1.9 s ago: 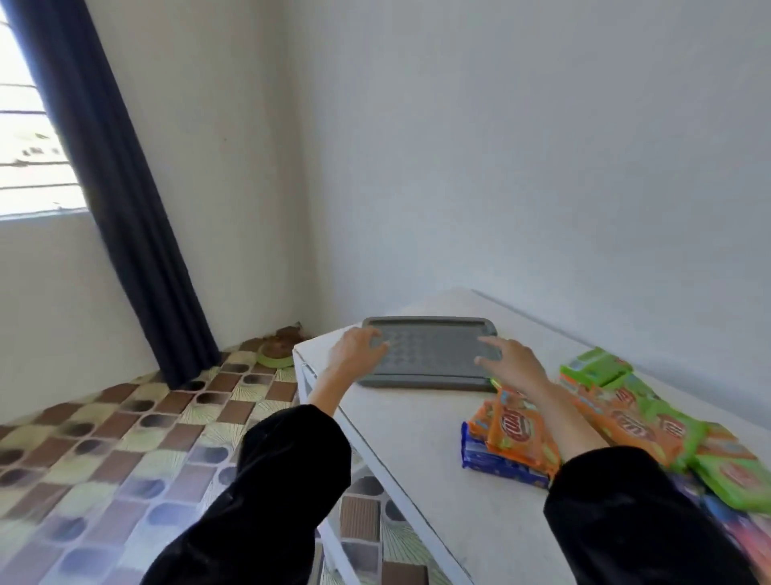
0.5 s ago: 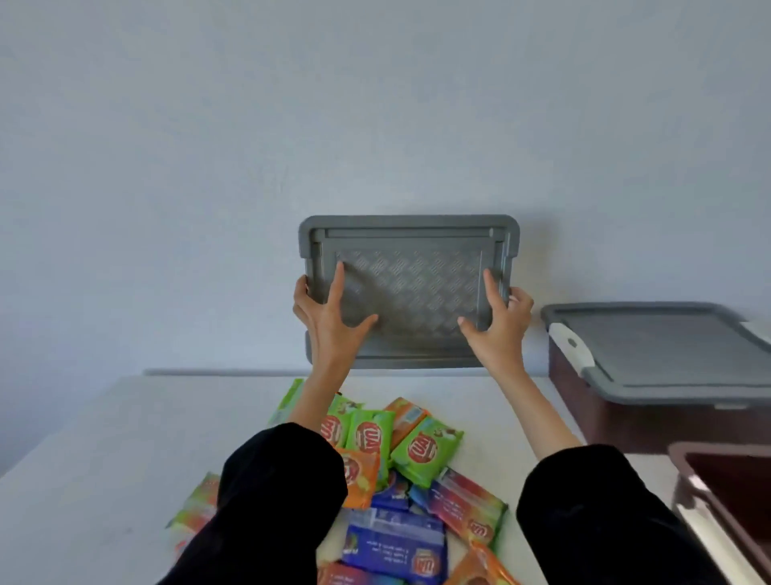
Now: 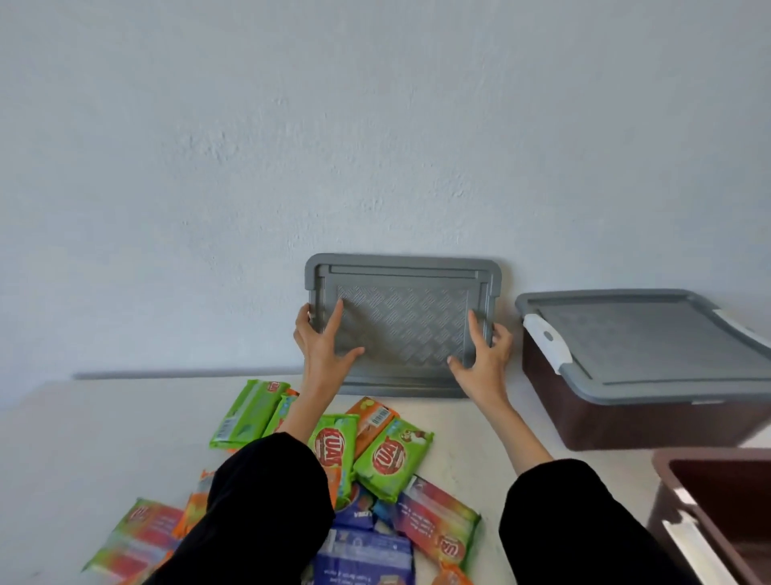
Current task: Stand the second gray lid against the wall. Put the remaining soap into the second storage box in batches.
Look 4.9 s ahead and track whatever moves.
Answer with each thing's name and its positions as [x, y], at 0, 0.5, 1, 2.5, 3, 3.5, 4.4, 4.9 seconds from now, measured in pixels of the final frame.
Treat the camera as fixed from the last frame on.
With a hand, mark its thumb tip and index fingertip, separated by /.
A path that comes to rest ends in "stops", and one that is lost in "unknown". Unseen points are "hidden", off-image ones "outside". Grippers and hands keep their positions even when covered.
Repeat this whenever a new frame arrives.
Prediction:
rainbow soap packet: outside outside outside [354, 561] outside outside outside outside
orange soap packet: [453, 578] [453, 578] [453, 578] [477, 517] outside outside outside outside
left hand: [362, 347]/[339, 297] [352, 353]/[330, 310] [337, 510]/[328, 454] outside/[376, 565] outside outside/[766, 509] outside/[743, 528] [599, 473]/[571, 454]
right hand: [447, 360]/[470, 314] [447, 358]/[468, 312] [418, 474]/[421, 407] outside/[470, 499] outside outside outside [703, 468]/[661, 434]

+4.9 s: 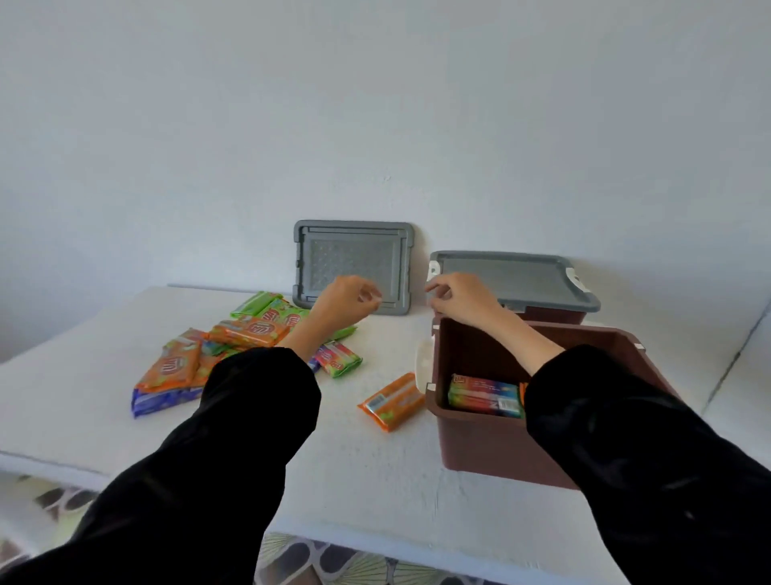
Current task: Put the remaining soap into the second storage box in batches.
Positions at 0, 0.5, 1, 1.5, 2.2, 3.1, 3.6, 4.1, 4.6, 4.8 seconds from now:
blue soap packet: [287, 367] [287, 367] [285, 383] [271, 384] [469, 317] [507, 394] [492, 387] stops
rainbow soap packet: [336, 358] [336, 358] [340, 369] [345, 364] [548, 321] [552, 396] [563, 401] stops
orange soap packet: [253, 332] [253, 332] [253, 332] [253, 332] [253, 332] [253, 332] [253, 332] [262, 336] [270, 340] [273, 338]
left hand: [380, 299]/[379, 298] [304, 370]/[300, 343] [283, 399]/[295, 361] [284, 393]/[280, 358] [487, 333]/[485, 291] [502, 408]/[528, 369] [483, 321]/[482, 314] [286, 334]/[290, 298] [258, 350]/[277, 319] [272, 346]/[277, 314]
right hand: [428, 301]/[424, 292] [306, 367]/[321, 349] [344, 381]/[330, 346] [339, 367]/[329, 340] [537, 336]/[513, 294] [561, 407]/[541, 371] [505, 335]/[504, 322] [338, 314]/[327, 293] [334, 342]/[306, 321] [338, 350]/[311, 324]

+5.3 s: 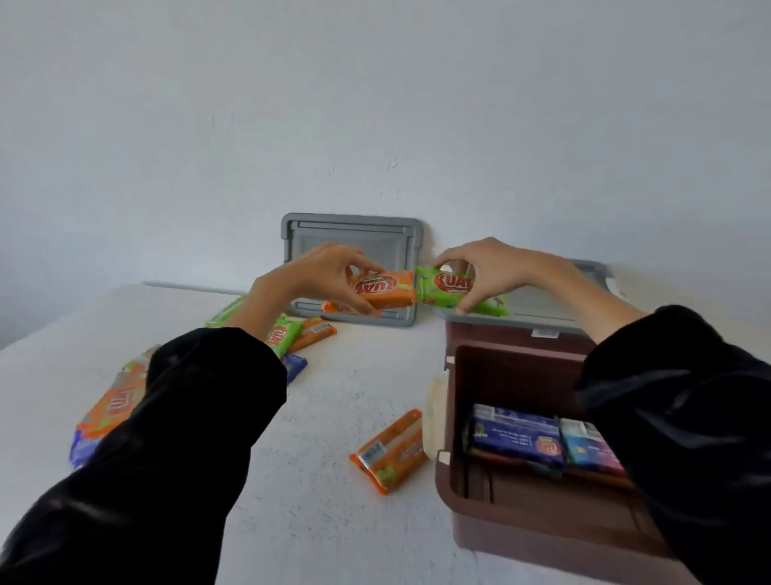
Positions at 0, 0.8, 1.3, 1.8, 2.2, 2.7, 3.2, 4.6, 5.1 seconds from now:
orange soap packet: [375, 289] [511, 418] [492, 413] [492, 413] hidden hidden hidden hidden hidden
green soap packet: [459, 289] [616, 438] [619, 440] hidden hidden hidden hidden hidden hidden
orange soap packet: [114, 404] [114, 404] [114, 404] [114, 404] [114, 404] [110, 412] [114, 402] [524, 419] [516, 415]
orange soap packet: [393, 450] [393, 450] [393, 450] [393, 450] [397, 454] [376, 440] [361, 430] [622, 433] [615, 434]
left hand: [380, 313]/[388, 270] [532, 455]/[531, 397] [541, 402]/[535, 380] [233, 361]/[234, 345] [169, 387]/[144, 382] [180, 389]/[154, 377] [182, 385]/[150, 374] [521, 434]/[570, 402] [500, 333]/[511, 317]
right hand: [454, 314]/[430, 268] [607, 451]/[575, 396] [570, 402]/[562, 373] [356, 441]/[318, 387] [403, 477]/[346, 447] [357, 466]/[311, 425] [353, 456]/[310, 423] [608, 454]/[571, 386] [521, 337]/[515, 314]

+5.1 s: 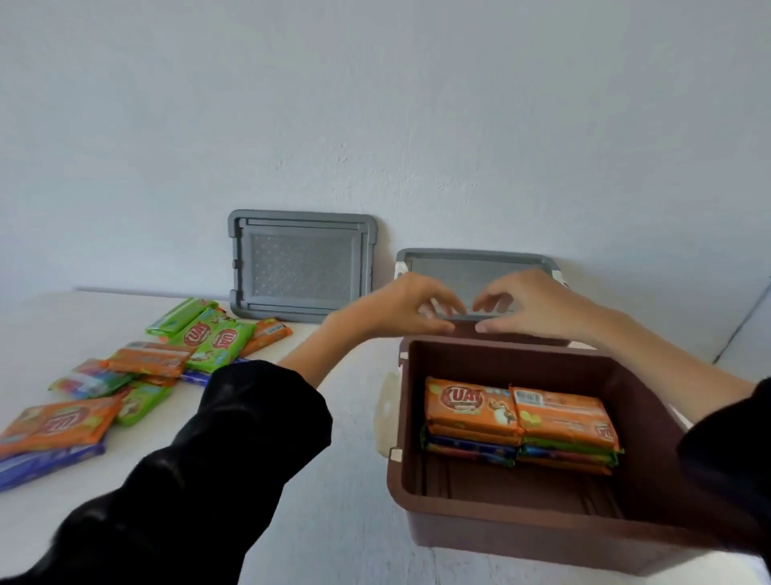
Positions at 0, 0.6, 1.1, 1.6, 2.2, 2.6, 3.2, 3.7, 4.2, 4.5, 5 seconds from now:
orange soap packet: [151, 358] [151, 358] [169, 361] [177, 347] [371, 299] [480, 391] [477, 396] [467, 393] stops
green soap packet: [222, 344] [222, 344] [226, 349] [254, 339] [467, 298] [575, 401] [561, 403] stops
orange soap packet: [60, 425] [60, 425] [60, 425] [60, 425] [60, 425] [60, 425] [60, 425] [60, 425] [60, 425] [75, 417] [90, 416]
blue soap packet: [220, 372] [220, 372] [220, 372] [220, 372] [220, 372] [220, 372] [220, 372] [220, 372] [220, 372] [206, 368] [229, 384]
left hand: [454, 326]/[465, 311] [161, 366]/[167, 323] [172, 374]/[187, 342] [185, 360]/[191, 326] [389, 325]/[412, 280] [496, 418]/[519, 371] [493, 421]/[516, 378] [346, 319]/[353, 306] [83, 437]/[97, 385] [96, 434]/[101, 391] [116, 426]/[110, 386]
right hand: [474, 330]/[469, 308] [225, 349]/[206, 317] [229, 365]/[204, 335] [244, 358]/[222, 328] [453, 319]/[422, 270] [560, 422]/[529, 368] [551, 419]/[527, 377] [365, 320]/[353, 289] [191, 371]/[181, 341] [201, 381]/[189, 356] [214, 405]/[207, 356]

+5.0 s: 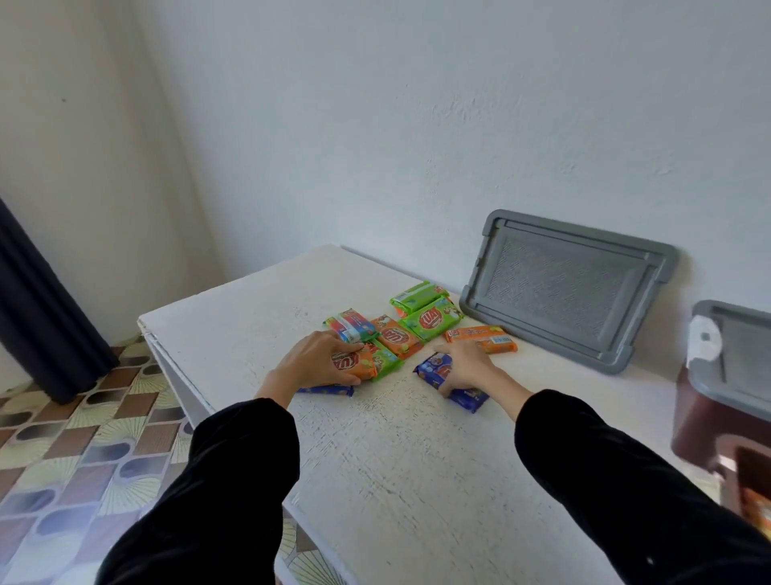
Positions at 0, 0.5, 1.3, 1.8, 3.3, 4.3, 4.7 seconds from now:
orange soap packet: [352, 363] [526, 310] outside outside hidden hidden outside
blue soap packet: [452, 380] [646, 335] outside outside hidden hidden outside
blue soap packet: [326, 388] [326, 388] [326, 388] [326, 388] [326, 388] [324, 379] [512, 348]
green soap packet: [383, 358] [383, 358] [383, 358] [383, 358] [383, 358] [407, 379] [615, 379]
left hand: [364, 378]/[363, 341] [537, 340]/[547, 288] outside outside [326, 386]/[319, 345] [335, 394]/[338, 360] [532, 371]/[535, 327]
right hand: [435, 394]/[436, 344] [615, 346]/[597, 280] outside outside [375, 359]/[370, 328] [388, 396]/[385, 345] [594, 405]/[557, 316]

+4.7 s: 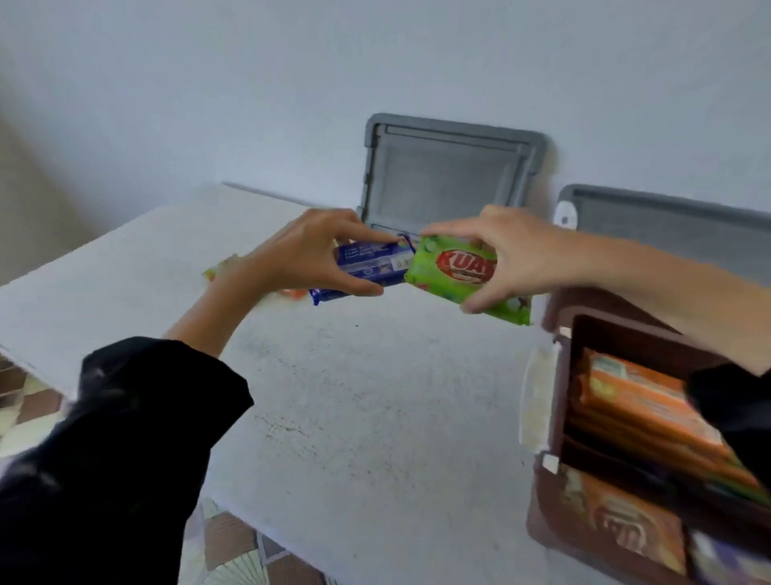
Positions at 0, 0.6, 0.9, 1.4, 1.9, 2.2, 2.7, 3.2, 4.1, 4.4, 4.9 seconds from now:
blue soap packet: [364, 267] [696, 507] [647, 534] [640, 535] [623, 519] [623, 519] [623, 519] [623, 519] [623, 519] [623, 519] hidden
green soap packet: [467, 277] outside [759, 584] outside outside outside outside outside outside outside hidden
rainbow soap packet: [229, 281] [229, 281] [229, 281] [229, 281] [229, 281] [229, 281] [229, 281] [238, 291] [392, 247] [609, 357] [629, 526]
orange soap packet: [372, 262] [372, 262] [372, 262] [372, 262] [372, 262] [372, 262] [372, 262] [367, 265] [517, 240] [767, 411] outside
left hand: [388, 287]/[398, 238] [719, 568]/[722, 496] [657, 564]/[709, 494] [642, 569]/[694, 482] [705, 542]/[729, 465] [578, 276]/[579, 260] [248, 255]/[224, 245] [253, 273]/[231, 256] [421, 252]/[437, 201] [648, 406]/[721, 340] [700, 565]/[757, 488]
right hand: [450, 306]/[414, 224] outside/[752, 474] outside/[685, 479] outside/[664, 483] [737, 547]/[675, 457] [619, 316]/[588, 272] [352, 255]/[350, 230] [359, 286]/[348, 253] [483, 261]/[479, 208] [720, 447]/[678, 338] outside/[714, 497]

